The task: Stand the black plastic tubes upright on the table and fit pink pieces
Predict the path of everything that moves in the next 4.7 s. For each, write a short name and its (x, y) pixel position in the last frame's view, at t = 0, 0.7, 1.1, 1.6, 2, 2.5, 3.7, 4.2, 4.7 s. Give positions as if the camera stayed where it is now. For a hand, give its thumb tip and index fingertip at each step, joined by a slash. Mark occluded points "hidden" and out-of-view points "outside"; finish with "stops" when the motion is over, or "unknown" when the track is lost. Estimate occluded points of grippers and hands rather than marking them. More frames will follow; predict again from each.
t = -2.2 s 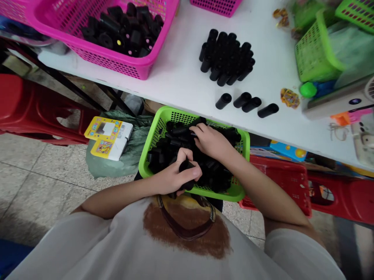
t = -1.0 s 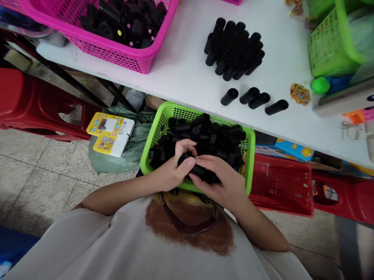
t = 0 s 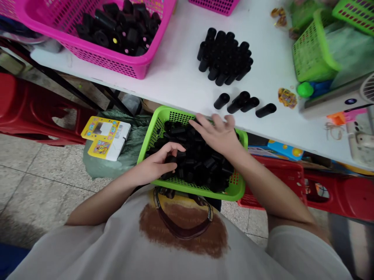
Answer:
black plastic tube: hidden (201, 157) (200, 158) (193, 164) (191, 160) (212, 156) (262, 113) stops
black plastic tube: hidden hidden hidden hidden hidden hidden (201, 165) (199, 174) (201, 144)
left hand: (177, 166)/(183, 152) (179, 154)/(182, 141) (188, 157)/(197, 147) (187, 153)/(196, 145) (185, 150)/(195, 146) (180, 153)/(184, 134) (192, 149)/(180, 146) (202, 168)/(194, 154) (202, 149)/(201, 136)

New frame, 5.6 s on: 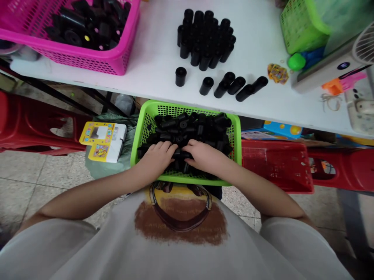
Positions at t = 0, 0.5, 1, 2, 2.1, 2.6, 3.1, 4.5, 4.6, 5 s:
black plastic tube: hidden (208, 142) (196, 150) (231, 92) stops
black plastic tube: hidden (183, 141) (182, 141) (154, 138) (156, 139) (155, 136) (162, 142) (179, 145) (182, 147) (181, 131)
left hand: (171, 157)/(176, 148) (185, 147)/(185, 132) (183, 150)/(178, 140) (161, 138)/(151, 127) (164, 140)/(151, 127) (166, 142)/(156, 124) (170, 148)/(163, 130) (181, 150)/(179, 139) (183, 151)/(182, 140) (190, 141)/(198, 128)
right hand: (187, 160)/(182, 154) (205, 149)/(216, 150) (188, 155)/(203, 169) (208, 122)/(211, 104) (197, 156)/(190, 146) (200, 146)/(195, 140) (183, 156)/(174, 154) (185, 160)/(183, 149) (185, 162)/(185, 152) (202, 144)/(198, 134)

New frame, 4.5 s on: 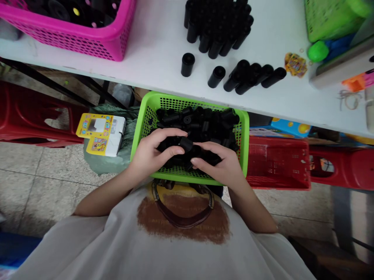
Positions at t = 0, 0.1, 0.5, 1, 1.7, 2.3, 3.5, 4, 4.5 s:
black plastic tube: (185, 144) (188, 146) (186, 128) (181, 67) stops
black plastic tube: hidden hidden hidden hidden (175, 131) (181, 136) (164, 52) stops
left hand: (187, 149)/(185, 137) (189, 151)/(188, 138) (197, 140)/(206, 126) (185, 81)/(181, 46) (184, 138)/(169, 105) (191, 140)/(187, 111) (162, 160)/(157, 148) (165, 157)/(164, 146) (170, 142)/(172, 131)
right hand: (190, 160)/(188, 148) (191, 162)/(190, 151) (210, 144)/(205, 132) (168, 168)/(167, 170) (205, 128)/(210, 132) (198, 138)/(185, 123) (188, 160)/(183, 149) (187, 165)/(178, 151) (192, 164)/(196, 149)

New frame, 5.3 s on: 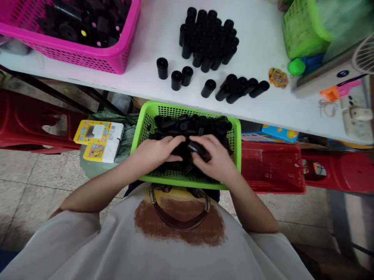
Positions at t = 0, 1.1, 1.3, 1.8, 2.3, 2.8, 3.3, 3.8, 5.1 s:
black plastic tube: (199, 150) (253, 99) stops
black plastic tube: hidden (179, 149) (182, 153) (160, 100) (168, 77) stops
left hand: (180, 155)/(180, 143) (194, 167)/(163, 131) (195, 169)/(171, 130) (170, 104)/(164, 95) (171, 107)/(166, 83) (154, 168)/(153, 159) (149, 158)/(152, 158) (160, 156)/(164, 147) (183, 152)/(171, 146)
right hand: (196, 152)/(191, 139) (204, 152)/(209, 121) (196, 155)/(191, 131) (209, 158)/(198, 128) (182, 164)/(175, 155) (167, 159)/(157, 154) (168, 155)/(162, 155) (192, 144)/(179, 141) (195, 141)/(188, 140)

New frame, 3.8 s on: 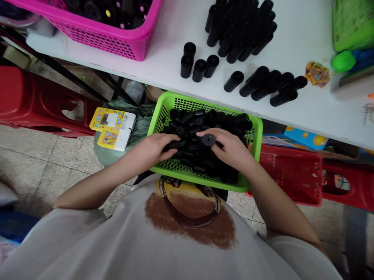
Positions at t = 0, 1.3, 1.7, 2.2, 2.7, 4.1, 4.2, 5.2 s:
black plastic tube: hidden (211, 144) (211, 142) (199, 145) (192, 145) (179, 63) stops
black plastic tube: hidden hidden hidden hidden hidden (209, 142) (220, 144) (286, 107)
left hand: (172, 150)/(177, 141) (200, 148)/(186, 141) (193, 161)/(198, 134) (191, 154)/(198, 138) (192, 151)/(191, 143) (179, 50)/(172, 40) unknown
right hand: (207, 141)/(194, 136) (214, 138)/(205, 136) (198, 150)/(192, 146) (200, 148)/(193, 125) (202, 147)/(190, 138) (203, 150)/(210, 128) (207, 148)/(217, 130) (271, 110)/(288, 95)

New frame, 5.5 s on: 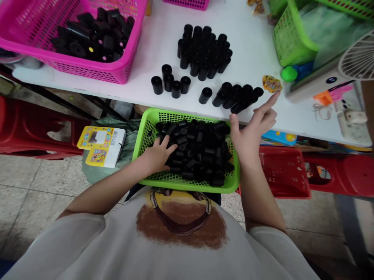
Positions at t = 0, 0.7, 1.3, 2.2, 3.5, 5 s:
black plastic tube: hidden hidden (201, 154) (183, 153) (213, 95) (213, 95)
black plastic tube: hidden hidden hidden hidden (145, 141) (164, 149)
left hand: (167, 167)/(175, 147) (162, 166)/(170, 160) (172, 158)/(175, 150) (185, 135)/(183, 143) (145, 126)/(137, 121) (162, 130)/(160, 131)
right hand: (228, 116)/(259, 92) (185, 158)/(182, 151) (202, 154)/(195, 145) (191, 153)/(182, 140) (158, 164)/(151, 165) (168, 154)/(157, 143)

